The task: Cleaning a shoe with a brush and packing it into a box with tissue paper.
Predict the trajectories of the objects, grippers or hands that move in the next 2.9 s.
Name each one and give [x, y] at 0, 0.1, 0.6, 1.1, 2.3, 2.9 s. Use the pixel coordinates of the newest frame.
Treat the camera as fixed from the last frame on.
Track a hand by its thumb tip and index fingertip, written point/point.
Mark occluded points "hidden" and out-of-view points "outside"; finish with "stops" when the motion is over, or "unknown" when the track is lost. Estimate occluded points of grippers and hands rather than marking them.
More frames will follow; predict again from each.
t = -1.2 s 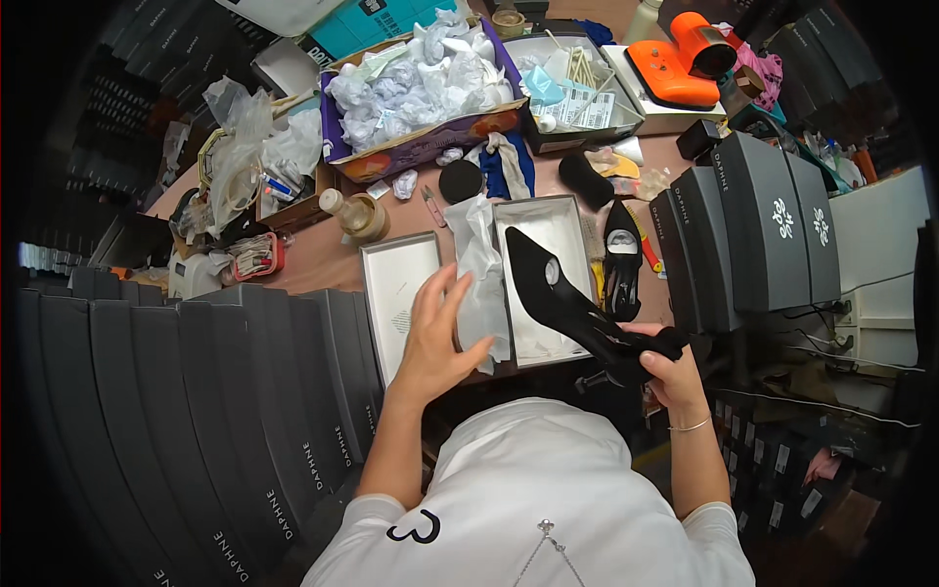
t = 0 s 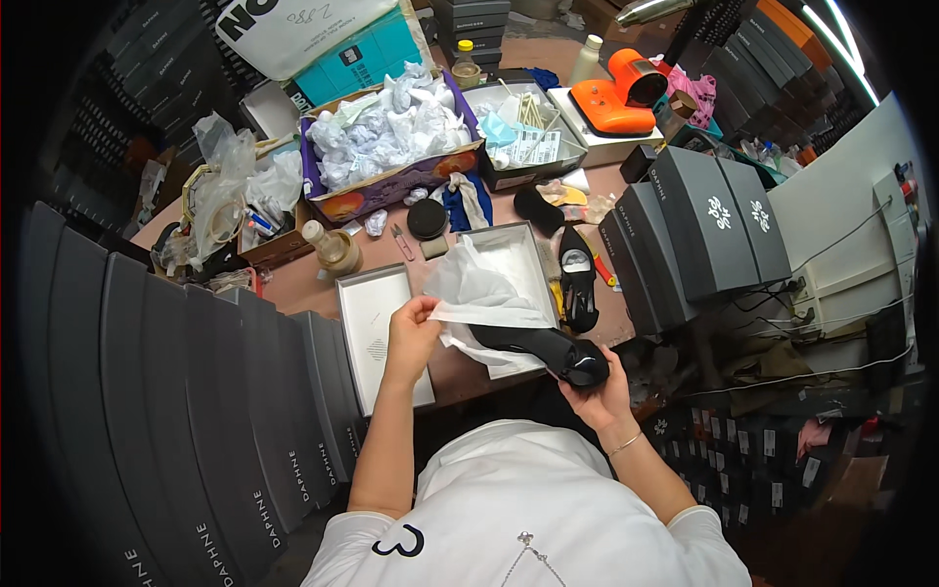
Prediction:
white translucent shoe bag: [481, 301] [481, 301] [540, 277] [532, 304] [638, 296] [695, 257]
white translucent shoe bag: hidden hidden hidden hidden [388, 301] [384, 326]
left hand: [442, 313]/[442, 299] [465, 295]/[460, 276] [564, 375]/[581, 349] [525, 401]/[503, 353] [354, 317]/[358, 310] [498, 346]/[497, 343]
right hand: [607, 343]/[574, 344] [608, 349]/[573, 346] [543, 361]/[552, 333] [524, 360]/[527, 325] [642, 320]/[642, 302] [690, 307]/[704, 279]

